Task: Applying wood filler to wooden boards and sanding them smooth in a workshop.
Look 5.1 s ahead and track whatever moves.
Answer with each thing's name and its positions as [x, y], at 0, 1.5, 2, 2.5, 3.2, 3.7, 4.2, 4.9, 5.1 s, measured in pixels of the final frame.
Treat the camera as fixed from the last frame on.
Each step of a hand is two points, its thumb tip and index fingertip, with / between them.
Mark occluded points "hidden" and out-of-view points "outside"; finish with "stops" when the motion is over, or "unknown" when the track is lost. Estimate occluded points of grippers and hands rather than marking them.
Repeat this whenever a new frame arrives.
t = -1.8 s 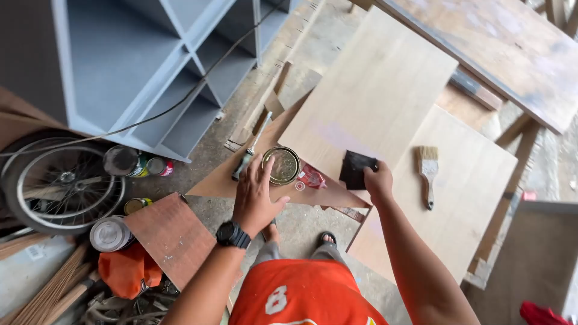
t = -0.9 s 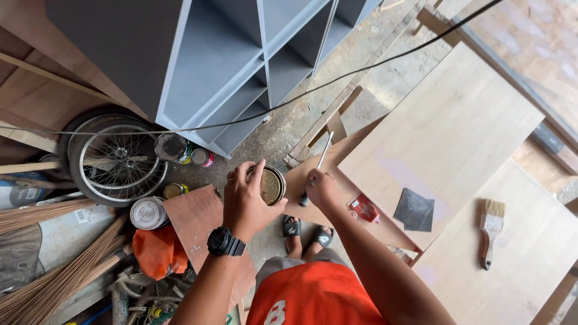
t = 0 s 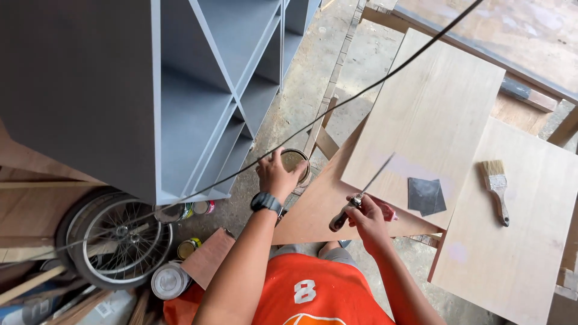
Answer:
filler can with gold lid: [294, 166] [303, 172] [302, 172] [302, 179] [310, 178] [309, 179] [304, 178] stops
green-handled screwdriver: [360, 195] [361, 172] [354, 159] [365, 171] [359, 156] [342, 145] [349, 168] [369, 167] [330, 179]
left hand: [308, 164]/[283, 150] [302, 168]/[293, 152] [299, 167]/[293, 154] [302, 176]/[299, 154] [310, 174]/[302, 162] [306, 174]/[300, 164] [298, 180]/[285, 169] [292, 159]/[297, 155] [295, 160]/[300, 155]
right hand: [347, 209]/[347, 199] [342, 178]/[347, 168] [334, 160]/[338, 151] [345, 173]/[350, 169] [335, 163]/[342, 152] [319, 153]/[327, 143] [336, 168]/[333, 168] [344, 170]/[350, 161] [313, 182]/[319, 173]

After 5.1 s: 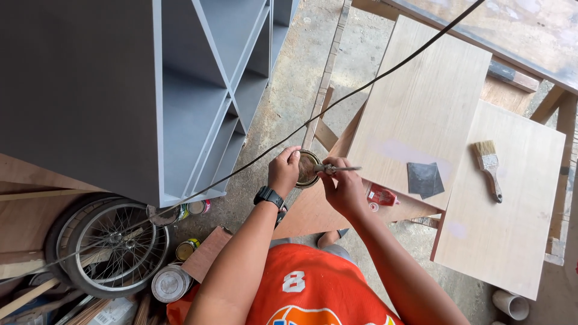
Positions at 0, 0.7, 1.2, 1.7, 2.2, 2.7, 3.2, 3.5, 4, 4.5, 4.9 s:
filler can with gold lid: [305, 169] [302, 167] [313, 167] [314, 166] [312, 166] [314, 165] [332, 178] [353, 199] [364, 197] [356, 194] [356, 194]
green-handled screwdriver: [336, 169] [366, 149] [366, 147] [365, 142] [352, 160] [383, 177] [428, 171] [437, 167] [444, 163] [451, 166] [451, 166]
left hand: [296, 152]/[300, 147] [295, 150]/[301, 147] [302, 148]/[308, 145] [302, 147]/[309, 145] [301, 146]/[308, 144] [319, 164]/[305, 142] [334, 199]/[325, 149] [349, 220]/[349, 172] [371, 215]/[357, 172] [388, 193]/[389, 182] [396, 200]/[395, 192]
right hand: [318, 173]/[323, 163] [344, 156]/[346, 157] [339, 154]/[344, 145] [338, 146]/[342, 137] [329, 165]/[334, 156] [364, 188]/[366, 190] [420, 184]/[429, 185] [432, 178]/[442, 177] [442, 174]/[451, 172] [410, 207]/[411, 200] [383, 210]/[383, 201]

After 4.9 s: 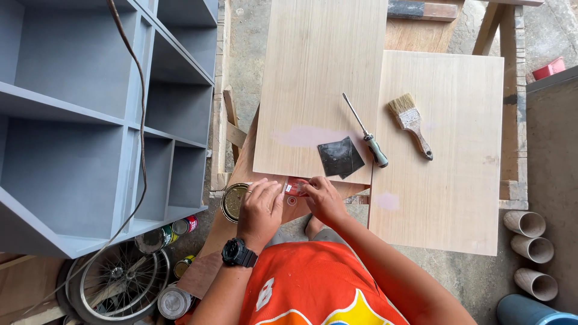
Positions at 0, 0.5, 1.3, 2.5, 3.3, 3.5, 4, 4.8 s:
black scraper sheets: [340, 158] [340, 158] [340, 158] [340, 158] [340, 158] [340, 158] [333, 152] [287, 152]
red hardener tube: [297, 187] [277, 193] [263, 229] [241, 249] [277, 220] [283, 212] [294, 194] [199, 199]
small clear tube cap: [292, 200] [292, 200] [292, 220] [275, 225] [296, 207] [296, 203] [301, 192] [221, 172]
left hand: [282, 194]/[281, 186] [288, 197]/[283, 180] [287, 233]/[288, 217] [273, 242]/[275, 223] [291, 222]/[292, 203] [295, 217]/[292, 201] [300, 205]/[296, 191] [239, 180]/[235, 180]
right hand: [307, 197]/[302, 189] [310, 183]/[308, 171] [293, 221]/[293, 209] [289, 222]/[289, 243] [305, 202]/[304, 198] [332, 181]/[337, 177] [323, 170]/[356, 144] [301, 147]/[299, 136]

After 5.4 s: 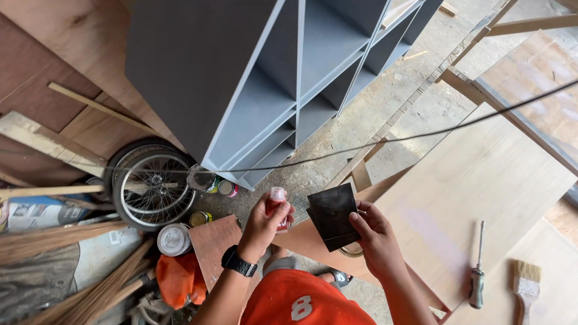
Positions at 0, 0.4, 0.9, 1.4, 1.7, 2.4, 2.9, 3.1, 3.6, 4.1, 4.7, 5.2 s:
filler can with gold lid: [352, 248] [352, 248] [352, 248] [352, 248] [352, 248] [342, 227] [287, 150] [293, 108] [298, 109] [280, 104] [263, 100] [263, 100]
black scraper sheets: [334, 217] [284, 133] [270, 116] [266, 96] [266, 96] [266, 96] [268, 93] [270, 94] [270, 97] [270, 93] [270, 87] hidden
red hardener tube: [276, 209] [249, 161] [234, 161] [242, 142] [246, 133] [229, 143] stops
small clear tube cap: [278, 193] [243, 135] [228, 135] [236, 121] [239, 115] hidden hidden hidden hidden hidden hidden [259, 132]
left hand: [287, 204]/[287, 198] [252, 150]/[255, 150] [239, 160]/[238, 155] [246, 142]/[240, 139] [247, 134]/[244, 130] [266, 134]/[258, 114] [281, 111]/[276, 103] [266, 109]/[268, 101] [281, 122]/[276, 113] [255, 161]/[259, 155] [268, 158]/[273, 157] [381, 291]/[407, 280]
right hand: [353, 214]/[346, 204] [293, 142]/[301, 128] [281, 116]/[277, 107] [247, 141]/[244, 134] [326, 231]/[352, 204] [331, 242]/[354, 212] [269, 169]/[308, 124] [279, 121]/[306, 82] [282, 120]/[307, 85] [254, 98]/[259, 82] [267, 133]/[271, 125] [388, 266]/[362, 261]

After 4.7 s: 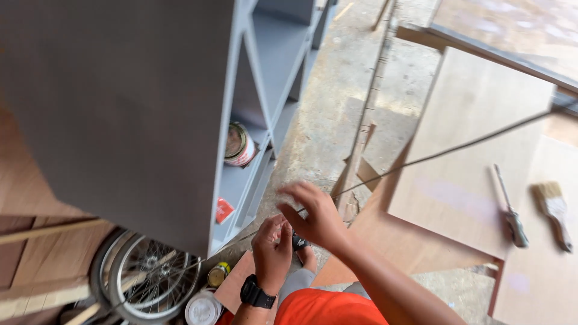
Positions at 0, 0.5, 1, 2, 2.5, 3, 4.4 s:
left hand: [287, 224]/[289, 217] outside/[503, 295] outside/[479, 320] outside outside outside [493, 219]/[487, 212]
right hand: [278, 205]/[277, 192] [462, 274]/[433, 279] outside outside outside outside outside

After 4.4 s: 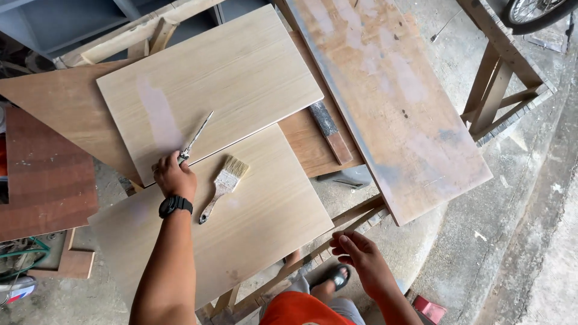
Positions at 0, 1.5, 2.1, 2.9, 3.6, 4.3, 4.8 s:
green-handled screwdriver: [188, 147] [316, 158] [315, 146] [311, 135] stops
paintbrush: [224, 184] [224, 184] [224, 184] [224, 184] [236, 144] [241, 124] [241, 124]
left hand: [182, 165]/[178, 153] [322, 168]/[309, 153] [315, 152]/[313, 144] [266, 186]/[268, 182] [237, 160]/[223, 148] [173, 151]/[155, 148] [158, 149]/[137, 150]
right hand: [342, 238]/[331, 238] [380, 241]/[367, 242] [367, 248]/[354, 250] [357, 239]/[345, 240] [344, 239]/[332, 240] [320, 156]/[318, 159] [305, 68]/[312, 71]

